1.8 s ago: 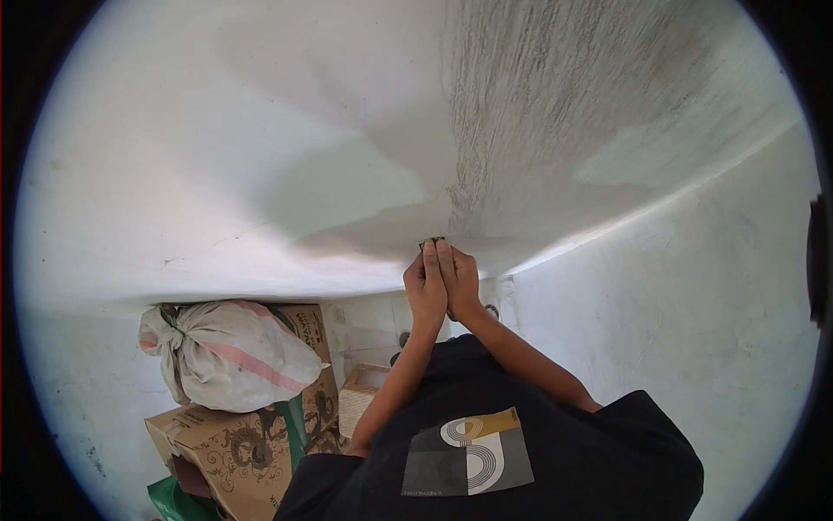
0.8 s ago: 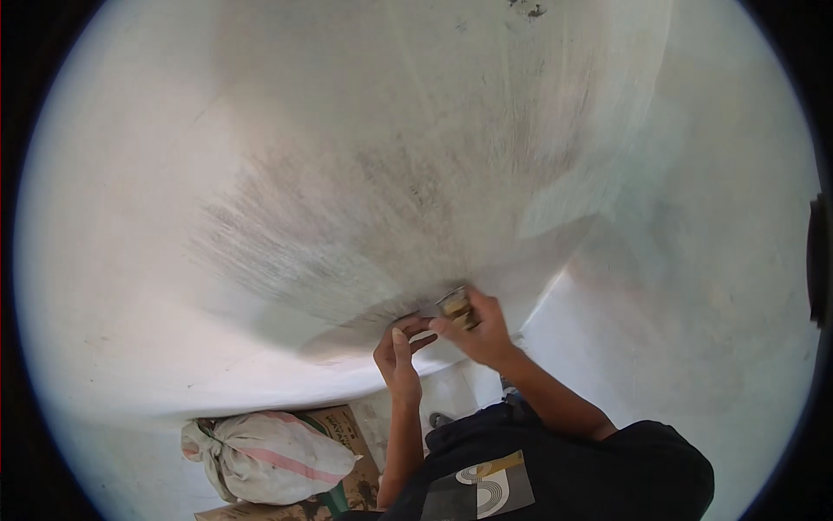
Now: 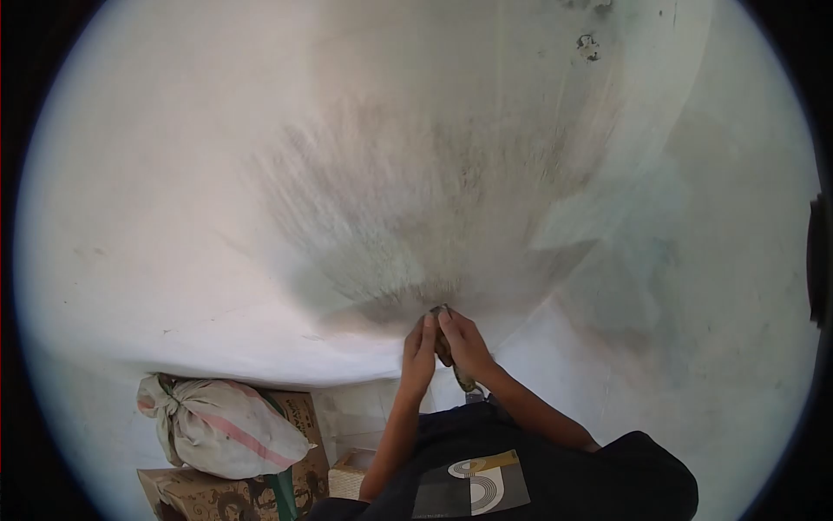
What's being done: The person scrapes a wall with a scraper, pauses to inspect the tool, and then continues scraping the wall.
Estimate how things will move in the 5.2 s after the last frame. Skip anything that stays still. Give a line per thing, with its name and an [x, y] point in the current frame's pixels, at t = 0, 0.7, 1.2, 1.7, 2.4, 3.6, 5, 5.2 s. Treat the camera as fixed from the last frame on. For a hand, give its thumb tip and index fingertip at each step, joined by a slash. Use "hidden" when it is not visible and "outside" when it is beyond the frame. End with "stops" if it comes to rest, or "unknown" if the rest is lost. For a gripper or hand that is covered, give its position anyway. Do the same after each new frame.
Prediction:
metal scraper with worn handle: [444, 344] [361, 360] [356, 339] [361, 342] [357, 336] [364, 331] stops
left hand: [428, 319]/[445, 321] [350, 346]/[371, 345] [350, 339]/[368, 341] [354, 341]/[372, 343] [352, 342]/[368, 350] [361, 339]/[377, 345] stops
right hand: [445, 312]/[433, 330] [362, 347]/[360, 362] [364, 337]/[360, 354] [366, 340]/[365, 356] [359, 343]/[363, 359] [368, 340]/[370, 355] [371, 342]/[375, 357] [371, 338]/[375, 350]

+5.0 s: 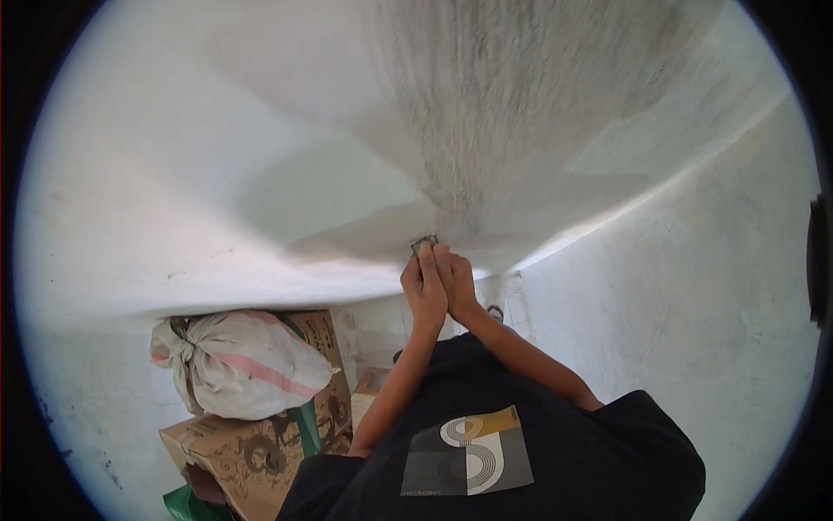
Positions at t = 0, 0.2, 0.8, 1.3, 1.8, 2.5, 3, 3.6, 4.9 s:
metal scraper with worn handle: [427, 247] [426, 248] [424, 247] [417, 248] [419, 244] [416, 243] [410, 246] [409, 253] [405, 255]
left hand: [423, 256]/[439, 263] [424, 250]/[440, 256] [421, 252]/[436, 263] [415, 251]/[432, 257] [415, 248]/[433, 258] [411, 248]/[431, 254] [407, 255]/[424, 262] [405, 256]/[425, 260] [400, 261]/[420, 264]
right hand: [431, 259]/[431, 276] [431, 253]/[431, 267] [430, 250]/[428, 271] [423, 254]/[424, 274] [422, 252]/[426, 276] [421, 249]/[421, 271] [418, 253]/[417, 274] stops

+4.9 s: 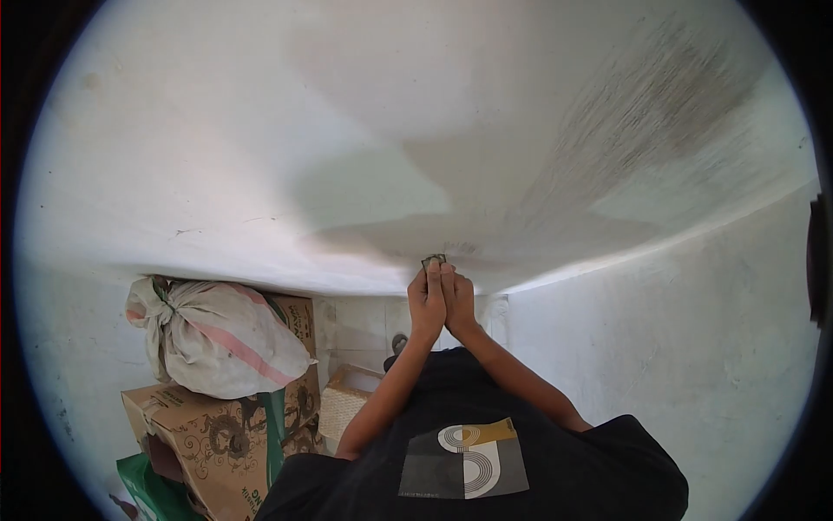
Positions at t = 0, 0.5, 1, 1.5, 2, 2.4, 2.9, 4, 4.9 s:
metal scraper with worn handle: [435, 262] [429, 254] [428, 259] [427, 265] [425, 260] [421, 258] [413, 258] [390, 259] [379, 257]
left hand: [433, 267]/[448, 273] [425, 256]/[442, 267] [427, 265]/[438, 275] [426, 268]/[439, 274] [424, 261]/[437, 272] [419, 258]/[434, 269] [409, 258]/[426, 269] [388, 261]/[406, 267] [374, 258]/[393, 269]
right hand: [444, 266]/[436, 286] [434, 268]/[432, 284] [434, 268]/[430, 286] [438, 269]/[428, 290] [432, 269]/[425, 285] [429, 260]/[424, 281] [421, 260]/[417, 280] [395, 262]/[393, 284] [388, 265]/[387, 283]

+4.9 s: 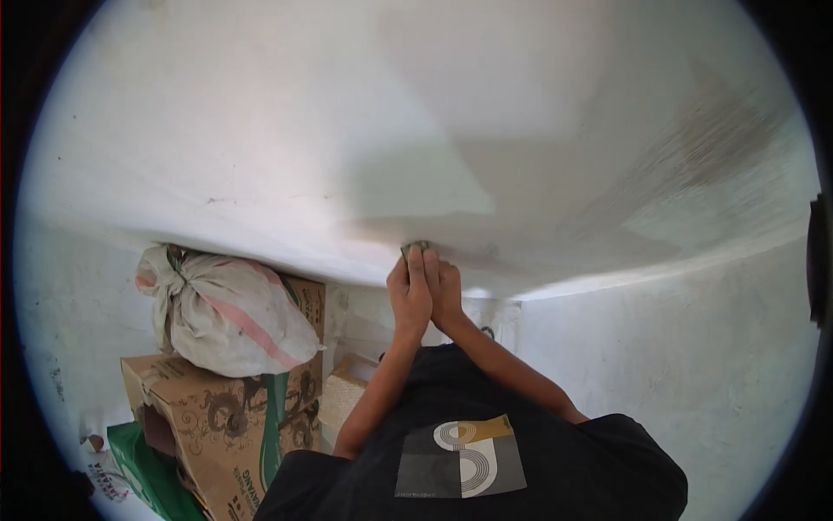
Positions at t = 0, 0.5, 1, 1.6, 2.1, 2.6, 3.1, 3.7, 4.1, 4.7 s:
metal scraper with worn handle: [416, 249] [419, 247] [419, 250] [428, 242] [429, 245] [433, 244] [437, 247] [442, 239] [446, 253] [442, 242]
left hand: [413, 250]/[429, 262] [415, 250]/[431, 268] [416, 251]/[432, 265] [424, 252]/[437, 273] [426, 250]/[440, 261] [432, 248]/[450, 262] [434, 251]/[447, 270] [440, 244]/[453, 260] [445, 250]/[456, 267] [442, 254]/[452, 271]
right hand: [425, 258]/[420, 276] [427, 256]/[423, 275] [425, 252]/[422, 271] [434, 250]/[427, 269] [436, 254]/[432, 272] [437, 256]/[436, 271] [445, 256]/[439, 275] [448, 254]/[443, 271] stops

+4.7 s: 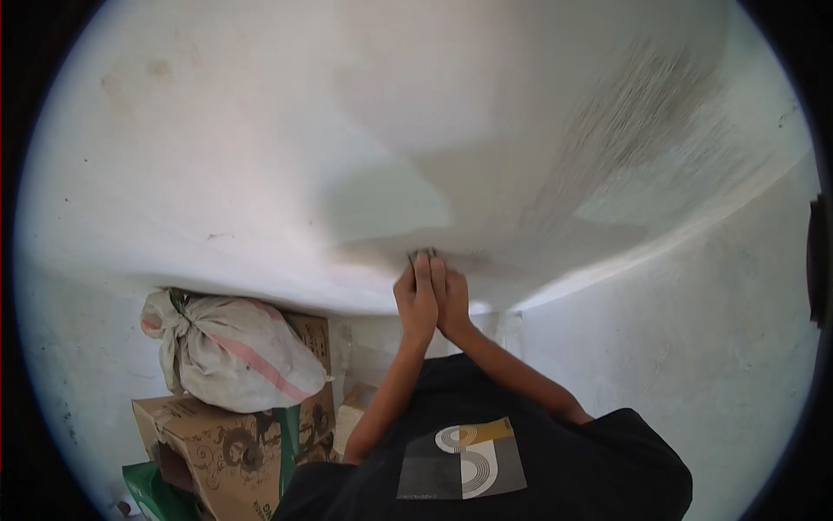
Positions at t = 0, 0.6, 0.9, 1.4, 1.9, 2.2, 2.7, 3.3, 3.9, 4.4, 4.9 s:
metal scraper with worn handle: [423, 255] [431, 258] [436, 266] [432, 261] [425, 261] [430, 264] [433, 262] [441, 263] [440, 267] [442, 266] [447, 264]
left hand: [424, 266]/[436, 281] [430, 262]/[441, 278] [435, 264]/[448, 277] [431, 263]/[444, 280] [424, 267]/[439, 283] [429, 261]/[442, 274] [432, 263]/[443, 281] [442, 259]/[451, 277] [439, 267]/[452, 277] [443, 262]/[454, 278] [446, 262]/[456, 280]
right hand: [428, 266]/[427, 280] [433, 271]/[433, 288] [443, 269]/[437, 288] [440, 268]/[436, 288] [434, 273]/[431, 293] [435, 268]/[432, 286] [439, 264]/[435, 283] [449, 264]/[443, 285] [449, 270]/[439, 292] [449, 264]/[441, 285] [455, 263]/[447, 285]

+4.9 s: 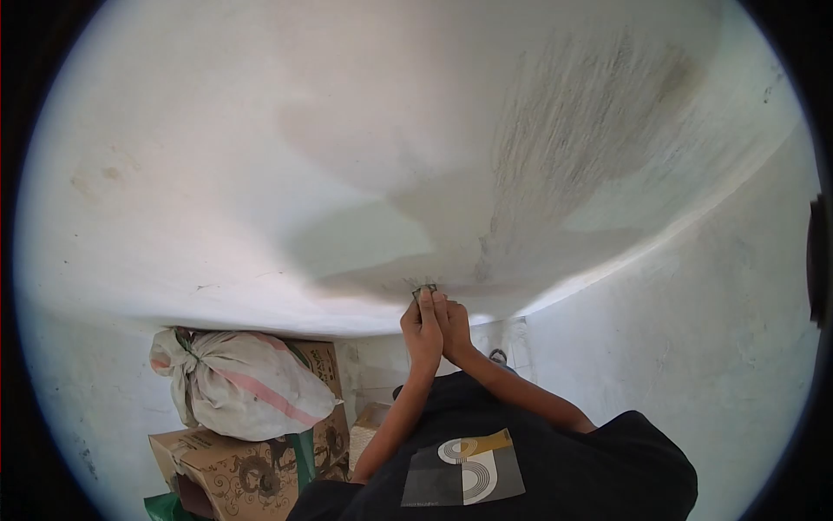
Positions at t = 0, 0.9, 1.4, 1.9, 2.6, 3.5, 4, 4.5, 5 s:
metal scraper with worn handle: [426, 292] [430, 289] [413, 285] [416, 294] [419, 286] [479, 402] [497, 490] outside [513, 504]
left hand: [423, 291]/[437, 306] [431, 292]/[448, 302] [412, 290]/[428, 300] [415, 296]/[433, 304] [415, 287]/[432, 299] [398, 383]/[412, 386] [410, 487]/[422, 481] outside [435, 506]/[446, 498]
right hand: [433, 290]/[429, 311] [439, 295]/[435, 315] [424, 300]/[423, 315] [426, 298]/[422, 319] [426, 288]/[426, 307] [472, 394]/[471, 406] [487, 489]/[487, 487] [549, 517]/[538, 510] [515, 489]/[512, 485]

